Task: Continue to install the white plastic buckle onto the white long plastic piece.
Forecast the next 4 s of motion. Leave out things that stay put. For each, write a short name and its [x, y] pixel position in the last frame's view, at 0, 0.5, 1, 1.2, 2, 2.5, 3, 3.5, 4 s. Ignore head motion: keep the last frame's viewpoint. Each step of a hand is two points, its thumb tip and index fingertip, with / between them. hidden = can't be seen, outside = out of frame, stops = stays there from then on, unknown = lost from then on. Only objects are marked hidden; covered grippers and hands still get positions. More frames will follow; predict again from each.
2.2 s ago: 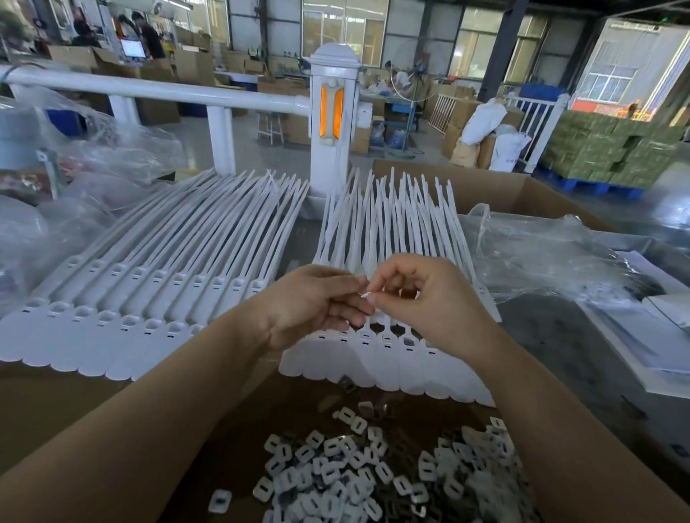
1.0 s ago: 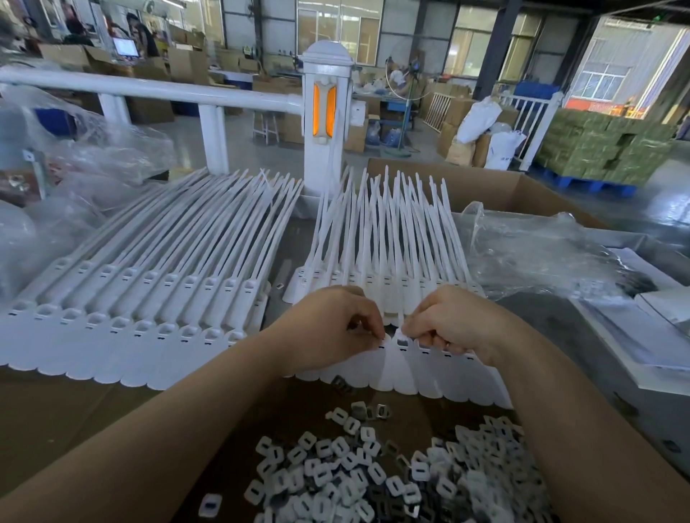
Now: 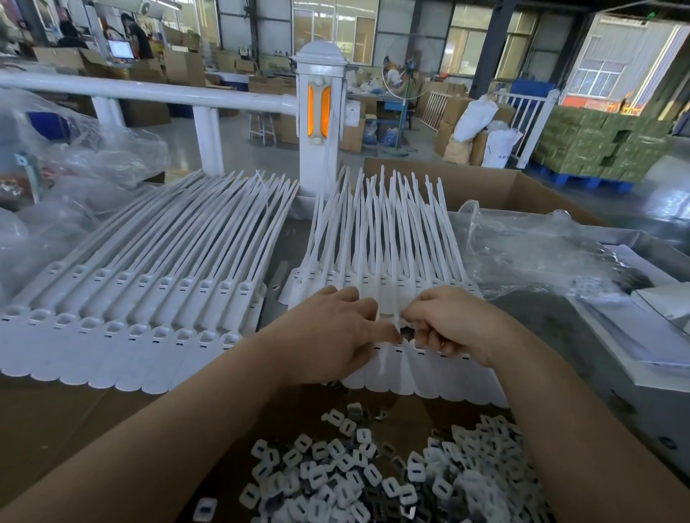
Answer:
row of white long plastic seal ties: [390, 319] [369, 312] [365, 307] [365, 307] [367, 320] [367, 320] [369, 314] [375, 312] [364, 308]
small white plastic buckle: [334, 385] [334, 385] [341, 384] [336, 386] [368, 304] [376, 304] [375, 335] [381, 332] hidden
left hand: [381, 341]/[408, 327] [341, 321]/[368, 316] [332, 321]/[358, 323] [329, 319]/[358, 323] [365, 300]/[367, 308] [362, 306]/[363, 308] [363, 334]/[371, 330] [371, 344]/[380, 338] [388, 411]/[380, 396]
right hand: [405, 319]/[407, 326] [368, 370]/[363, 365] [336, 397]/[322, 384] [328, 387]/[323, 383] [370, 301]/[367, 309] [380, 299]/[378, 307] [379, 325]/[381, 337] [383, 311]/[387, 316] [381, 310]/[386, 318]

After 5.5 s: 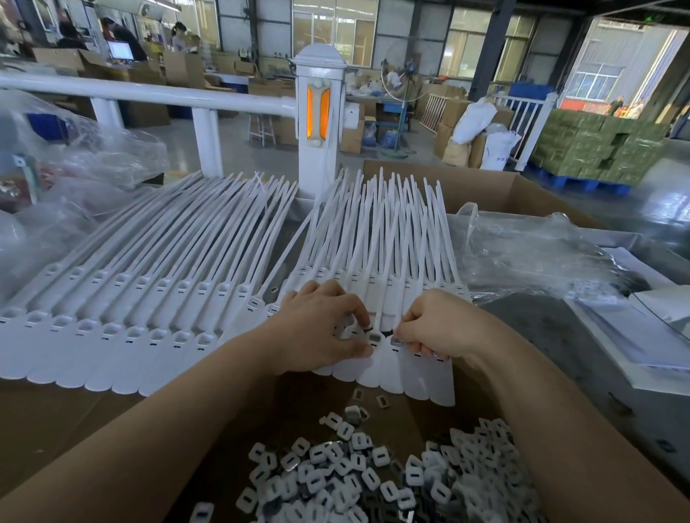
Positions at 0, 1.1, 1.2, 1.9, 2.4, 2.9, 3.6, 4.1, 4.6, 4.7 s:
row of white long plastic seal ties: [372, 315] [361, 313] [361, 314] [368, 337] [368, 337] [368, 337] [391, 318] [391, 319] [375, 318] [375, 318]
small white plastic buckle: [383, 401] [383, 408] [385, 404] [380, 316] [379, 312] [382, 321] [419, 342] [419, 346] hidden hidden
left hand: [376, 345]/[374, 317] [385, 407]/[378, 396] [384, 403]/[378, 394] [378, 317]/[373, 315] [376, 311]/[373, 312] [375, 317]/[373, 310] [392, 344]/[393, 337] [388, 347]/[390, 341] [353, 318]/[371, 316] [351, 318]/[367, 313]
right hand: [398, 332]/[408, 351] [394, 320]/[402, 336] [392, 318]/[399, 333] [377, 310]/[374, 320] [379, 313]/[375, 320] [383, 323]/[381, 325] [420, 337]/[424, 344] [423, 347]/[439, 355] [377, 384]/[371, 377] [363, 403]/[351, 394]

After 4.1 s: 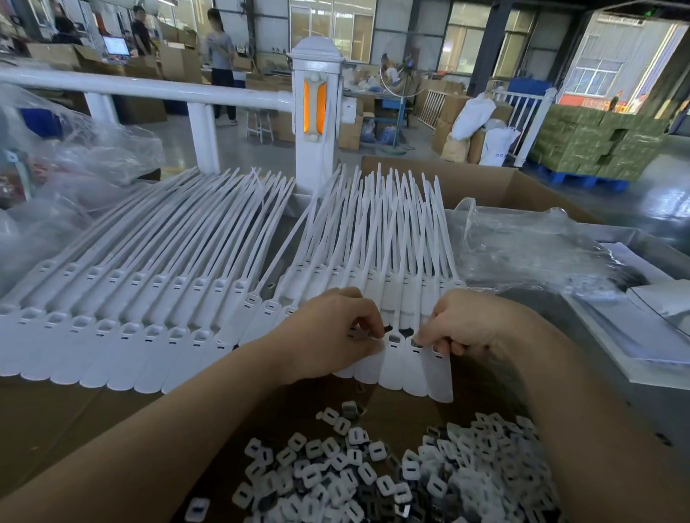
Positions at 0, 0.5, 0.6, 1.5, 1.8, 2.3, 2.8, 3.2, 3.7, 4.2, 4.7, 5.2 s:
row of white long plastic seal ties: [386, 315] [369, 314] [369, 314] [369, 314] [369, 314] [369, 314] [381, 309] [379, 304] [392, 310] [389, 309] stops
left hand: [384, 343]/[386, 337] [349, 315]/[367, 312] [347, 315]/[363, 310] [360, 305]/[367, 305] [371, 303]/[369, 306] [367, 293]/[367, 297] [389, 368]/[393, 336] [379, 355]/[399, 320] [385, 355]/[421, 329] [376, 355]/[411, 324] [376, 355]/[411, 325] [372, 348]/[402, 325]
right hand: [419, 343]/[435, 351] [373, 380]/[366, 374] [358, 400]/[347, 390] [367, 314]/[370, 307] [365, 313]/[373, 302] [371, 298]/[371, 297] [411, 324]/[418, 332] [437, 337]/[444, 343] [438, 340]/[442, 348] [438, 337]/[441, 344] [441, 338]/[439, 342] [435, 345]/[432, 340]

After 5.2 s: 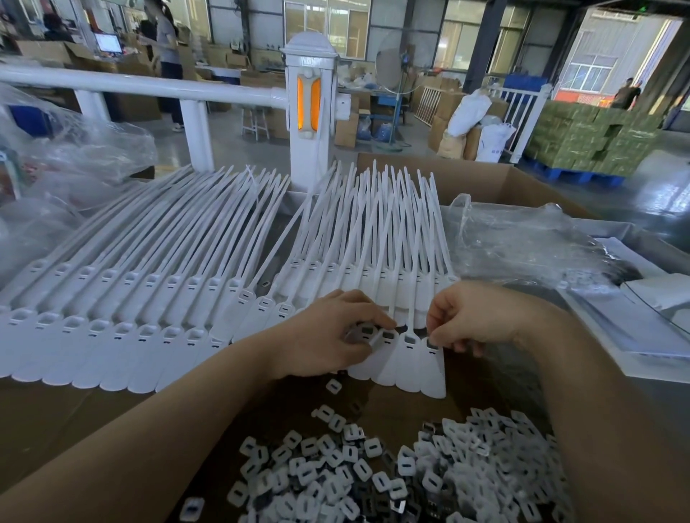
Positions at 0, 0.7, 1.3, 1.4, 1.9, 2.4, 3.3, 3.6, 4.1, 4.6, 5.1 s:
row of white long plastic seal ties: [379, 304] [379, 304] [380, 303] [380, 301] [366, 299] [366, 299] [366, 299] [366, 299] [366, 299] [386, 310] [389, 310]
small white plastic buckle: [333, 386] [333, 386] [333, 386] [333, 386] [333, 386] [329, 390] hidden hidden hidden [421, 296] [399, 313]
left hand: [368, 345]/[398, 322] [371, 345]/[399, 323] [369, 345]/[399, 324] [364, 336]/[396, 317] [332, 302]/[361, 275] [336, 301]/[362, 276] [332, 302]/[360, 280] [332, 301]/[359, 279] [335, 300]/[359, 282] [379, 346]/[418, 336] [373, 341]/[388, 320]
right hand: [431, 341]/[428, 336] [434, 343]/[432, 338] [432, 337]/[434, 337] [426, 333]/[428, 329] [335, 381]/[340, 372] [323, 388]/[337, 380] [324, 378]/[336, 378] [324, 368]/[338, 369] [331, 367]/[343, 369] [424, 294]/[420, 297] [402, 302]/[394, 306]

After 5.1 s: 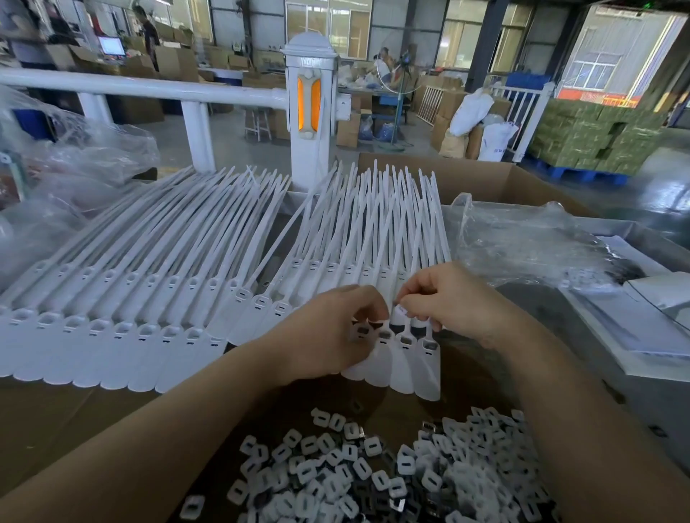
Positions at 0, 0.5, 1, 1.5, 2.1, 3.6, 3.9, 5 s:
row of white long plastic seal ties: [388, 307] [358, 308] [355, 307] [357, 306] [360, 306] [366, 308] [368, 305] [361, 327]
small white plastic buckle: [400, 312] [360, 328] [360, 327] [363, 329] hidden hidden hidden hidden
left hand: [374, 340]/[389, 318] [360, 346]/[354, 325] [350, 333]/[346, 319] [348, 329]/[348, 317] [351, 327]/[373, 325] [348, 334]/[369, 332] [347, 331]/[386, 322] [363, 282]/[374, 294]
right hand: [403, 300]/[395, 304] [363, 317]/[356, 322] [367, 319]/[362, 319] [363, 313]/[363, 319] [374, 317]/[369, 312] [386, 331]/[396, 337] [391, 327]/[398, 331] [365, 315]/[369, 307]

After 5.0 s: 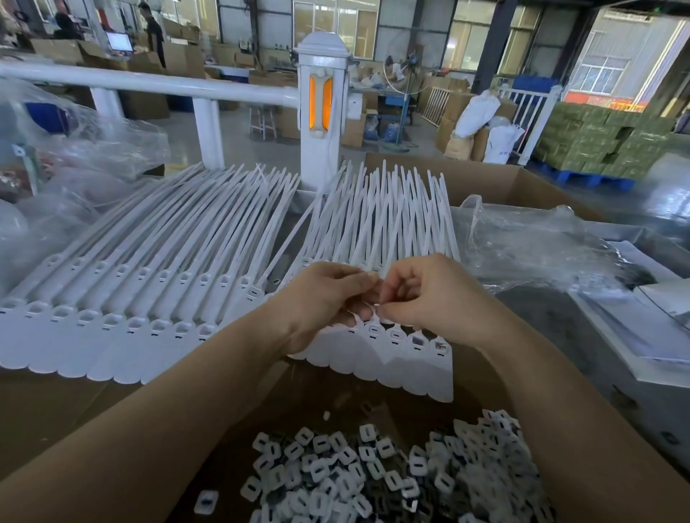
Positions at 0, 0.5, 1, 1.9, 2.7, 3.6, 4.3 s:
row of white long plastic seal ties: [372, 326] [378, 324] [376, 342] [366, 313] [368, 297] [358, 284] [360, 293]
left hand: [375, 281]/[385, 293] [394, 305]/[394, 298] [421, 330]/[422, 328] [486, 442]/[493, 427] [442, 393]/[437, 393] [424, 315]/[427, 314] [439, 335]/[440, 332]
right hand: [376, 314]/[380, 307] [411, 286]/[407, 277] [424, 279]/[418, 273] [431, 282]/[421, 275] stops

